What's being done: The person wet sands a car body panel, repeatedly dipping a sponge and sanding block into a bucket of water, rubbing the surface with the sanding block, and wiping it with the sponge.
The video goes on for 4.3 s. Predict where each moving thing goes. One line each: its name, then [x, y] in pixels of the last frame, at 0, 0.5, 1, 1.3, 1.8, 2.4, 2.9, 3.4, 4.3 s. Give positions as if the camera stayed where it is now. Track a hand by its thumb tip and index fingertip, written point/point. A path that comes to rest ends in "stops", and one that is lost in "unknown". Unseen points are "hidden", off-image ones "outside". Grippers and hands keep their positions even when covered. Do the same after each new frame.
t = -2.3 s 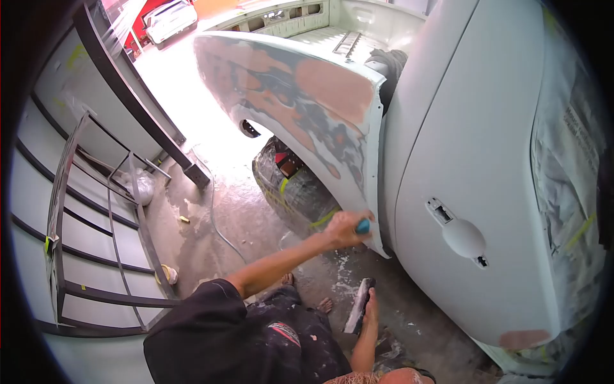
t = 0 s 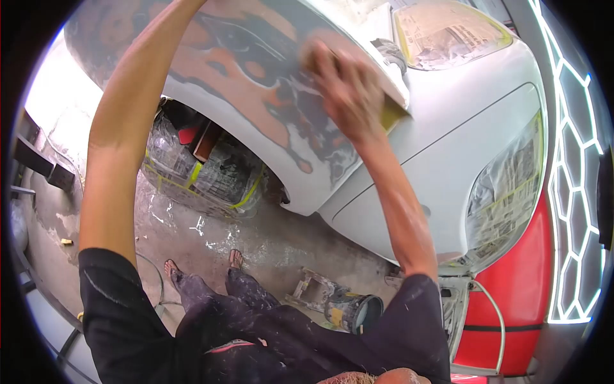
long sanding block with sandpaper: hidden [313, 29] [312, 37] [383, 128] [343, 81] [350, 83] [323, 23] [364, 44] [413, 118]

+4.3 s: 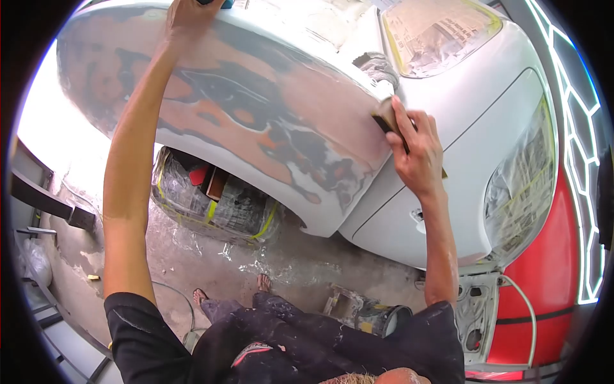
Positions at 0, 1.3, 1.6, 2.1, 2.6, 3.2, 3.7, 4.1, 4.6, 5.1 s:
long sanding block with sandpaper: [408, 142] [379, 164] [260, 85] [299, 110] [353, 148] [366, 154] [371, 152] [274, 64] [285, 70] [316, 87]
right hand: [393, 136]/[396, 100] [355, 152]/[349, 132] [233, 82]/[215, 57] [271, 108]/[259, 79] [325, 131]/[320, 107] [342, 144]/[340, 116] [343, 138]/[344, 113] [240, 61]/[230, 26] [260, 68]/[250, 32] [285, 76]/[281, 41]

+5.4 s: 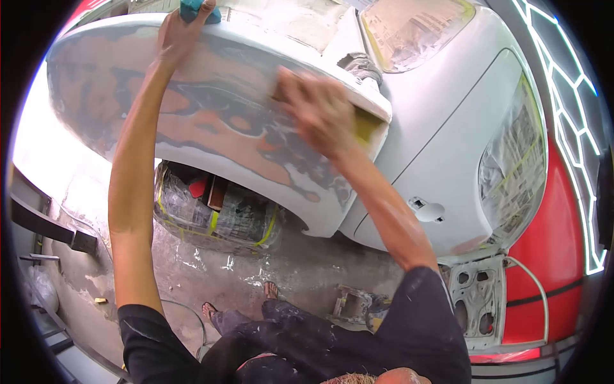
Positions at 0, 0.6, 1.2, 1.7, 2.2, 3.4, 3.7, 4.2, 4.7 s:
blue sponge: [199, 11] [209, 20] [209, 24] [210, 23] [198, 16] [204, 20] [200, 21] [198, 12] [265, 61]
long sanding block with sandpaper: [330, 109] [321, 107] [324, 107] [278, 65] [265, 52] [234, 77] [361, 147] [265, 95] [367, 257]
left hand: [212, 3]/[204, 15] [212, 2]/[204, 23] [209, 2]/[205, 20] [210, 1]/[204, 21] [208, 1]/[203, 18] [203, 2]/[200, 21] [207, 3]/[203, 17] [218, 11]/[208, 10] [276, 54]/[279, 30]
right hand: [292, 106]/[293, 72] [292, 109]/[286, 78] [296, 104]/[291, 74] [249, 72]/[234, 40] [241, 56]/[223, 26] [210, 79]/[192, 55] [337, 143]/[332, 121] [233, 95]/[219, 66] [363, 259]/[373, 245]

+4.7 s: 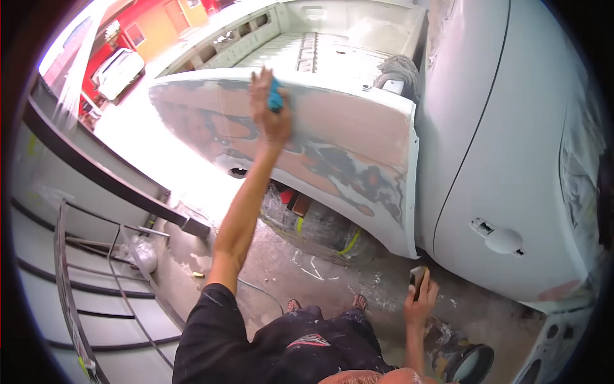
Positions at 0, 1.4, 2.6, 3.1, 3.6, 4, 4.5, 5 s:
blue sponge: [274, 96] [374, 307] [401, 335] [413, 355] [403, 352] [418, 346] [420, 347] [432, 351]
long sanding block with sandpaper: [417, 283] [393, 302] [424, 340] [415, 367] [412, 363] [425, 357] [425, 358] [433, 362]
left hand: [283, 88]/[275, 70] [370, 312]/[386, 299] [412, 338]/[419, 333] [427, 359]/[425, 341] [422, 349]/[419, 330] [439, 344]/[433, 331] [439, 345]/[433, 328] [448, 350]/[444, 335]
right hand: [412, 284]/[428, 271] [394, 289]/[387, 286] [428, 353]/[410, 337] [417, 373]/[409, 370] [417, 377]/[417, 366] [431, 368]/[431, 359] [437, 351]/[437, 343] [449, 356]/[448, 350]

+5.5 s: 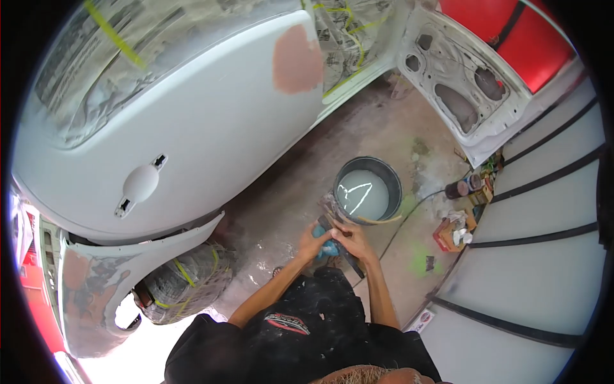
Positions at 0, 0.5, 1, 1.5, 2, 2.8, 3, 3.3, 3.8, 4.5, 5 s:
blue sponge: [325, 243] [338, 235] [344, 214] [352, 199] [332, 200] [291, 202] [180, 248] [69, 302] [92, 264] [119, 278] [99, 258]
long sanding block with sandpaper: [342, 247] [357, 237] [365, 222] [383, 225] [387, 225] [387, 222] [362, 222] [297, 251] [238, 265] [276, 233] [271, 227]
left hand: [331, 231]/[323, 222] [346, 219]/[343, 220] [354, 199]/[355, 204] [358, 194]/[356, 194] [352, 205]/[348, 204] [295, 207]/[282, 202] [187, 250]/[178, 250] [70, 291]/[67, 298] [101, 263]/[89, 258] [113, 270]/[116, 276] [88, 255]/[89, 260]
right hand: [333, 234]/[335, 222] [348, 229]/[346, 215] [359, 204]/[361, 195] [384, 206]/[378, 211] [384, 209]/[379, 218] [385, 200]/[378, 212] [364, 199]/[354, 211] [292, 227]/[289, 238] [222, 245]/[226, 257] [263, 217]/[264, 230] [258, 212]/[262, 225]

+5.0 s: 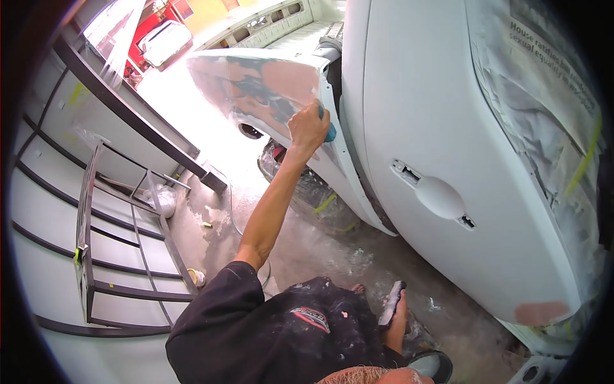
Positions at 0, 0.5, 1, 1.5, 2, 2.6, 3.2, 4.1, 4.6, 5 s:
blue sponge: [326, 127] [324, 129] [325, 130] [321, 131] [239, 87] [297, 83] [347, 225] [248, 73] [307, 118] [309, 124]
long sanding block with sandpaper: [391, 304] [394, 301] [392, 300] [389, 296] [370, 303] [359, 298] [357, 260] [377, 285] [376, 279] [376, 289]
left hand: [325, 109]/[317, 110] [323, 108]/[316, 109] [325, 110]/[317, 110] [325, 116]/[316, 119] [240, 76]/[238, 77] [307, 97]/[309, 87] [353, 227]/[345, 224] [254, 80]/[243, 70] [312, 128]/[305, 109] [316, 134]/[309, 118]
right hand: [406, 290]/[393, 293] [407, 284]/[394, 288] [404, 284]/[391, 288] [401, 281]/[389, 284] [385, 296]/[372, 295] [375, 290]/[361, 287] [368, 239]/[357, 246] [388, 270]/[376, 276] [386, 263]/[375, 268] [387, 274]/[375, 279]

